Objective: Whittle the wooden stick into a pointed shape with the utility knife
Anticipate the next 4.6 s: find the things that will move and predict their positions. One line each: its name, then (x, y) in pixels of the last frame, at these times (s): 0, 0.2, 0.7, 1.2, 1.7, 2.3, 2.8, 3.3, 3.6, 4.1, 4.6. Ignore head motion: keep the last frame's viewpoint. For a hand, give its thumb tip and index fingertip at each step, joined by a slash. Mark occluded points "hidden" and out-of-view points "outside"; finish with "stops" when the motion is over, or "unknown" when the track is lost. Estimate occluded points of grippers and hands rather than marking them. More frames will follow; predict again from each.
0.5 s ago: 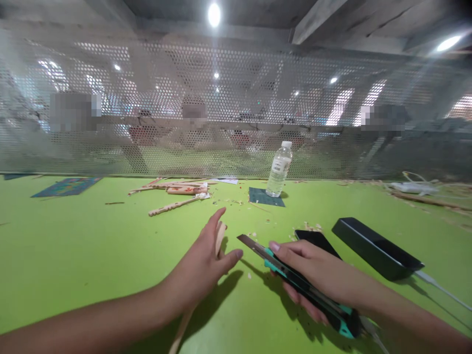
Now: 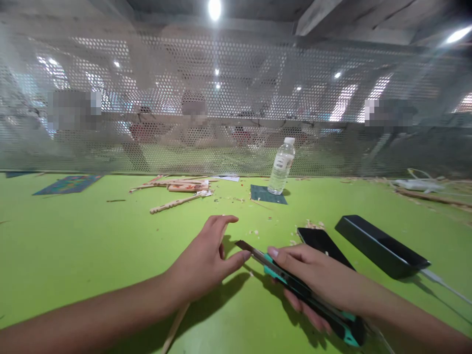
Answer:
pale wooden stick: (184, 307) (183, 308) (184, 308) (184, 307) (184, 307) (194, 294) (200, 292) (205, 295) (213, 295) (212, 299) (216, 295)
black and teal utility knife: (297, 287) (297, 289) (297, 289) (296, 266) (286, 263) (290, 251) (287, 252) (286, 254) (289, 249) (288, 250) (290, 255)
left hand: (251, 248)/(239, 222) (251, 251)/(240, 222) (249, 248)/(239, 222) (236, 237)/(237, 222) (236, 243)/(236, 225) (229, 240)/(223, 219) (237, 234)/(241, 256) (249, 239)/(246, 268) (249, 243)/(256, 259) (258, 248)/(249, 276) (259, 260)/(247, 258)
right hand: (260, 251)/(276, 283) (259, 251)/(275, 285) (260, 249)/(277, 282) (272, 241)/(278, 259) (267, 243)/(273, 260) (271, 250)/(271, 243) (272, 238)/(285, 262) (268, 241)/(277, 263) (273, 238)/(280, 260) (273, 240)/(275, 257) (266, 253)/(271, 262)

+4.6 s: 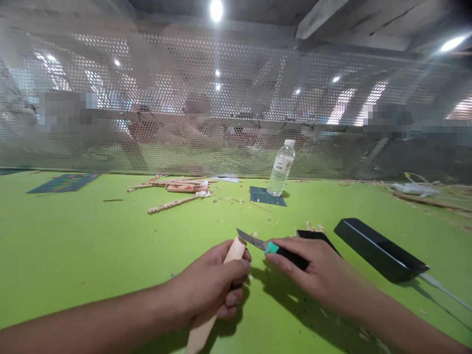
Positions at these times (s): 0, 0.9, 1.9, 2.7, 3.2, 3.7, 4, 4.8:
black and teal utility knife: (290, 259) (280, 270) (282, 266) (287, 257) (283, 267) (281, 267) (289, 255) (289, 261)
left hand: (259, 264)/(246, 261) (258, 256)/(248, 269) (257, 255)/(250, 267) (256, 255)/(246, 271) (259, 254)/(250, 268) (255, 253)/(247, 272) (254, 254)/(244, 269) (256, 261)/(252, 276)
right hand: (266, 257)/(270, 265) (257, 268)/(260, 276) (256, 262)/(263, 277) (264, 250)/(266, 259) (259, 264)/(268, 279) (258, 258)/(261, 266) (267, 246)/(268, 255) (265, 255)/(272, 270)

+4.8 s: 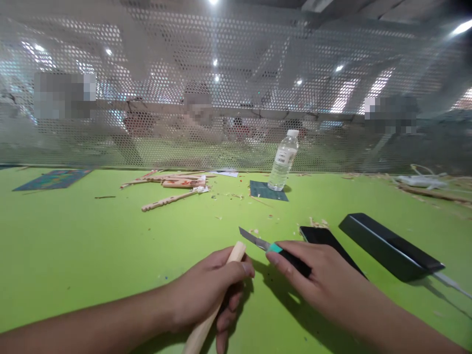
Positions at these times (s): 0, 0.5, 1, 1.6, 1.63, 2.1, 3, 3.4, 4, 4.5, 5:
black and teal utility knife: (294, 262) (293, 264) (294, 268) (286, 283) (286, 282) (288, 277) (287, 281) (290, 268) (286, 284) (294, 260) (285, 280)
left hand: (257, 264)/(252, 280) (247, 259)/(265, 278) (266, 269)/(250, 294) (267, 271)/(242, 299) (267, 270)/(242, 300) (263, 259)/(249, 298) (270, 267)/(245, 302) (265, 260)/(253, 299) (271, 274)/(243, 302) (265, 263)/(250, 297) (270, 278)/(259, 302)
right hand: (267, 256)/(274, 271) (269, 257)/(275, 274) (270, 263)/(270, 268) (265, 285)/(264, 285) (265, 284)/(264, 284) (266, 275)/(264, 274) (265, 282)/(259, 278) (270, 267)/(266, 263) (264, 287)/(265, 289) (273, 256)/(270, 253) (263, 283)/(265, 283)

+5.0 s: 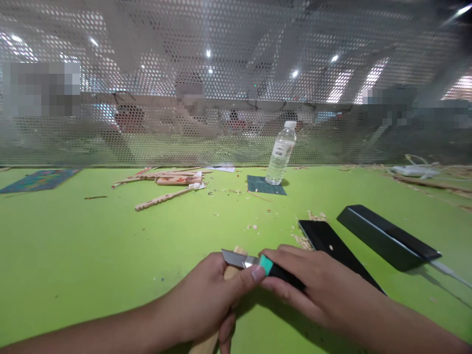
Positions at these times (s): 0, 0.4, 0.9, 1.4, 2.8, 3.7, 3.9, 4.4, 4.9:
black and teal utility knife: (285, 276) (289, 258) (293, 254) (292, 258) (287, 264) (286, 261) (289, 256) (291, 252) (291, 257)
left hand: (270, 276)/(259, 302) (261, 258)/(244, 301) (251, 250)/(244, 284) (246, 249)/(239, 278) (265, 283)/(249, 271) (265, 284)/(257, 271) (263, 283)/(252, 273) (250, 253)/(247, 272) (252, 266)/(244, 273)
right hand: (262, 281)/(264, 280) (267, 257)/(264, 253) (270, 249)/(268, 246) (268, 257)/(268, 256) (261, 265)/(265, 267) (260, 263)/(264, 262) (263, 256)/(266, 257) (266, 250)/(272, 256) (265, 254)/(275, 262)

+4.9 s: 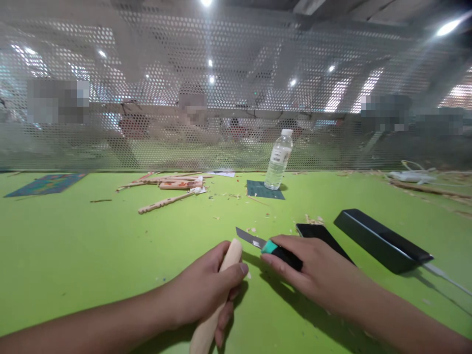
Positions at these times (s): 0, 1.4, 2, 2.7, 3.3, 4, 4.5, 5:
black and teal utility knife: (288, 259) (283, 270) (282, 279) (286, 267) (284, 280) (288, 265) (285, 280) (286, 262)
left hand: (251, 266)/(243, 273) (260, 268)/(246, 288) (259, 264)/(240, 298) (259, 266)/(249, 291) (260, 271)/(238, 301) (261, 270)/(247, 295) (261, 272)/(236, 305) (257, 262)/(235, 305)
right hand: (263, 255)/(273, 263) (259, 270)/(262, 276) (256, 279)/(260, 282) (261, 267)/(265, 271) (261, 282)/(263, 285) (265, 261)/(269, 269) (263, 283)/(264, 286) (266, 259)/(265, 266)

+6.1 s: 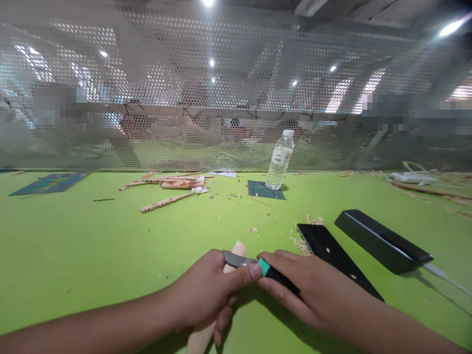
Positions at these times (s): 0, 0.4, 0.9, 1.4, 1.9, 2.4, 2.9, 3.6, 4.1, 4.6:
black and teal utility knife: (282, 279) (293, 243) (284, 269) (286, 253) (283, 270) (286, 251) (286, 269) (290, 259) stops
left hand: (266, 268)/(234, 301) (262, 258)/(236, 301) (264, 261)/(238, 295) (256, 255)/(238, 302) (263, 260)/(237, 301) (257, 255)/(237, 303) (261, 262)/(235, 303) (260, 259)/(234, 306) stops
right hand: (260, 283)/(259, 283) (274, 236)/(274, 240) (262, 270)/(264, 277) (265, 250)/(265, 254) (259, 271)/(262, 277) (266, 249)/(268, 258) (264, 267)/(269, 276) (267, 254)/(269, 258) (267, 252)/(273, 263) (267, 253)/(275, 269)

